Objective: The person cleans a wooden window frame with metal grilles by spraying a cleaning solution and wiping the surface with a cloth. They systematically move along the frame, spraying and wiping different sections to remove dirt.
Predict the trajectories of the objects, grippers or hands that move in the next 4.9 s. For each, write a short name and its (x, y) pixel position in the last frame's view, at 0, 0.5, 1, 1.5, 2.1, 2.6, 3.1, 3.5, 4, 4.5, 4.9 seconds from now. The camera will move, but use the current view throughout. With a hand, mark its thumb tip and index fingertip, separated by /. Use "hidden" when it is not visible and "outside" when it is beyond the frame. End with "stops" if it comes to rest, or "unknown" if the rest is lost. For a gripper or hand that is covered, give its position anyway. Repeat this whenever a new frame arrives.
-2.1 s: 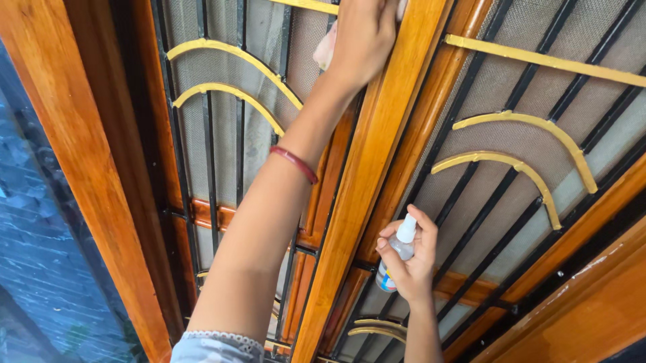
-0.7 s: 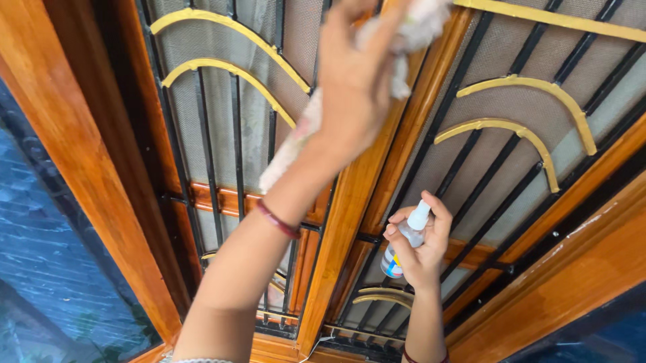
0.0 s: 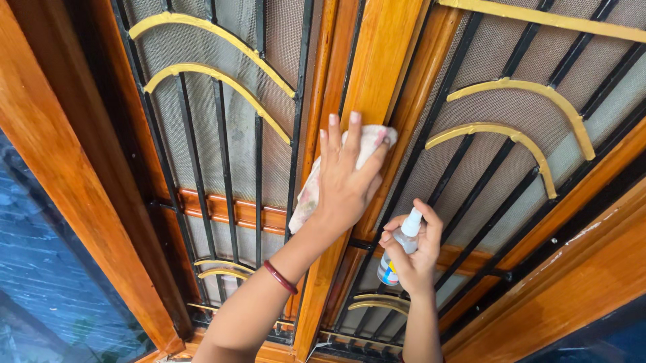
small clear spray bottle: (400, 248) (391, 243) (361, 205) (323, 194) (264, 206) (281, 226) (297, 234) stops
white and pink cloth: (343, 166) (342, 199) (335, 196) (351, 189) (328, 210) (368, 221) (364, 181) (359, 202) (352, 231) (330, 114) (336, 158)
left hand: (375, 167)/(386, 139) (363, 228)/(367, 195) (371, 236)/(360, 185) (316, 214)/(343, 177) (277, 223)/(274, 187) (303, 236)/(282, 223) (310, 229)/(284, 222) (313, 230)/(288, 222) (310, 226)/(284, 219) stops
right hand: (386, 234)/(417, 202) (402, 237)/(423, 198) (354, 210)/(397, 168) (347, 224)/(352, 195) (321, 214)/(327, 192) (385, 210)/(384, 194) (362, 174)/(381, 148) (355, 204)/(370, 180) (354, 230)/(361, 213) (314, 119)/(313, 86) (318, 171)/(312, 136)

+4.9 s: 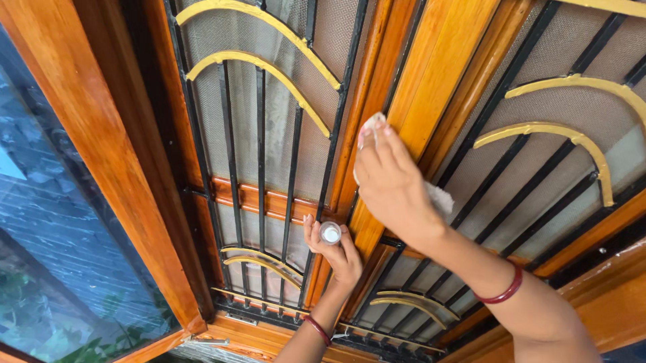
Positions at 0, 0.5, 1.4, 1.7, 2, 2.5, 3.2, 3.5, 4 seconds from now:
small clear spray bottle: (330, 234) (307, 233) (300, 235) (294, 235) (292, 236) (306, 236) (307, 243) (310, 246) (310, 248)
white and pink cloth: (389, 161) (394, 231) (394, 218) (379, 247) (392, 231) (370, 185) (351, 258) (403, 236) (404, 176)
left hand: (341, 229)/(316, 222) (321, 227)/(293, 223) (316, 230)/(288, 225) (309, 230)/(282, 225) (308, 231)/(280, 225) (320, 232)/(293, 225) (321, 238)/(296, 233) (321, 243)/(299, 237) (322, 246)/(302, 239)
right hand: (367, 173)/(365, 137) (353, 233)/(352, 204) (351, 210)/(355, 204) (343, 250)/(344, 246) (366, 244)/(368, 236) (348, 205)/(347, 188) (342, 275)/(337, 268) (410, 238)/(418, 217) (404, 176)/(423, 147)

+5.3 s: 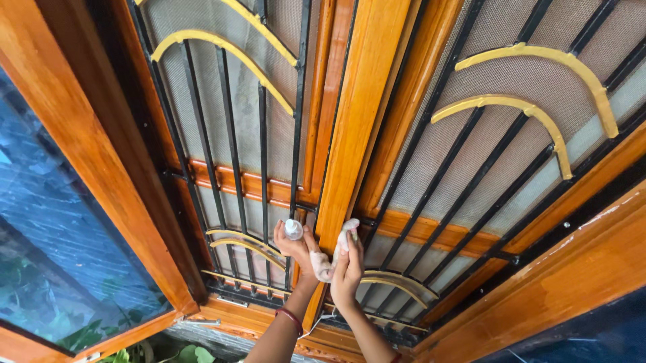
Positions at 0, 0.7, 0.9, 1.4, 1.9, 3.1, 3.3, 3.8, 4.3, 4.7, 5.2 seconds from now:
small clear spray bottle: (293, 230) (284, 251) (284, 255) (282, 240) (266, 243) (248, 265) (244, 266) (237, 249) (239, 168) (250, 157) (250, 156)
white and pink cloth: (336, 251) (375, 120) (368, 145) (357, 218) (342, 250) (350, 173) (359, 184) (356, 213) (342, 238) (341, 244) (367, 213)
left hand: (304, 226)/(282, 223) (297, 245)/(273, 246) (296, 249)/(273, 250) (299, 237)/(277, 235) (282, 247)/(240, 241) (258, 273)/(236, 252) (253, 274)/(233, 250) (248, 255)/(222, 225) (254, 167)/(235, 165) (268, 163)/(244, 156) (268, 163)/(244, 156)
right hand: (345, 250)/(348, 234) (349, 131)/(362, 102) (358, 158)/(360, 131) (337, 220)/(359, 208) (324, 253)/(341, 246) (341, 175)/(338, 156) (350, 185)/(348, 168) (345, 214)/(343, 200) (334, 237)/(331, 225) (333, 243)/(333, 231) (361, 215)/(357, 202)

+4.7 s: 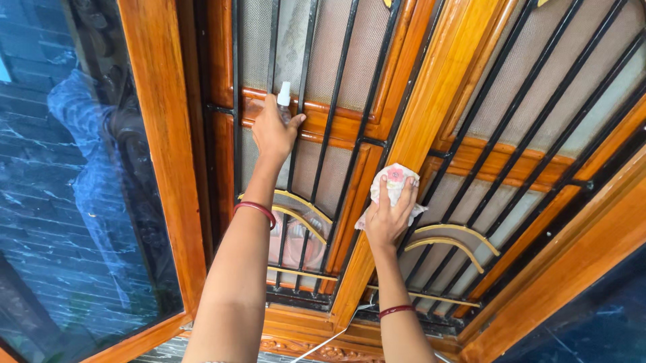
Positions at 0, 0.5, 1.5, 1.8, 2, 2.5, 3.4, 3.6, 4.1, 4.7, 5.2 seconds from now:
white and pink cloth: (393, 192) (429, 135) (380, 236) (394, 219) (447, 153) (408, 173) (385, 223) (381, 230) (421, 164) (376, 226) (381, 196)
right hand: (381, 196)/(382, 178) (419, 144)/(419, 124) (366, 236)/(362, 221) (389, 221)/(389, 206) (447, 149)/(479, 135) (395, 156)/(436, 165) (370, 207)/(407, 216) (366, 217)/(402, 224) (399, 161)/(400, 138) (365, 224)/(364, 206) (374, 202)/(371, 184)

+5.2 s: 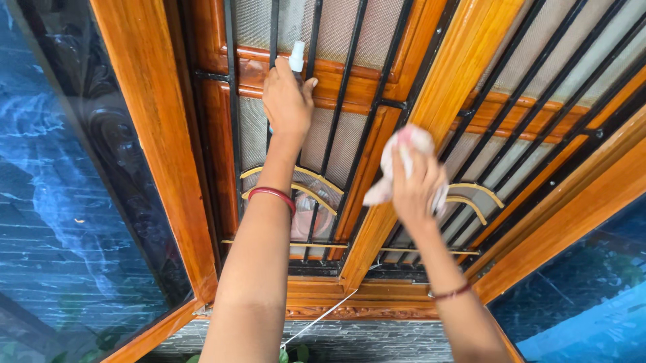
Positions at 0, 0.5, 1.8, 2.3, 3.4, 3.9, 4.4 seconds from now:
small clear spray bottle: (297, 68) (296, 69) (298, 68) (296, 71) (281, 74) (268, 72) (263, 76)
white and pink cloth: (406, 163) (412, 141) (412, 186) (380, 233) (435, 135) (413, 173) (392, 210)
left hand: (314, 81)/(290, 71) (313, 82)/(289, 72) (315, 80)/(291, 69) (313, 83)/(290, 74) (302, 82)/(276, 72) (290, 82)/(265, 70) (284, 85)/(260, 76)
right hand: (397, 170)/(396, 151) (398, 139)/(395, 112) (387, 171)/(395, 151) (365, 230)/(364, 211) (441, 131)/(441, 111) (409, 170)/(414, 158) (387, 216)/(391, 205)

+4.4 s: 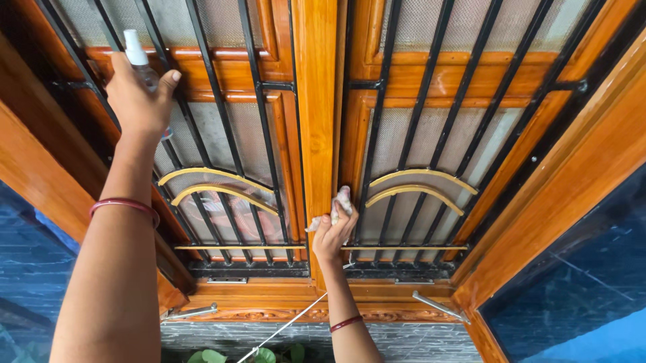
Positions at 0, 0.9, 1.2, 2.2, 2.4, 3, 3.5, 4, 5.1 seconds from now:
small clear spray bottle: (142, 69) (148, 71) (148, 70) (146, 73) (148, 66) (159, 55) (173, 66) (173, 65) (166, 51)
white and pink cloth: (335, 210) (366, 186) (337, 183) (336, 243) (339, 245) (311, 181) (321, 219) (321, 256) (330, 305)
left hand: (177, 76)/(136, 69) (180, 78)/(142, 74) (177, 83)/(143, 72) (177, 76)/(139, 69) (181, 71)/(142, 61) (191, 60)/(147, 49) (192, 57)/(170, 62) (187, 56)/(169, 56) (193, 58)/(151, 44)
right hand: (326, 217)/(337, 204) (354, 194)/(372, 180) (313, 190)/(341, 169) (319, 250)/(339, 237) (328, 251)/(338, 239) (296, 195)/(288, 175) (308, 222)/(309, 207) (307, 261)/(309, 246) (310, 310)/(312, 303)

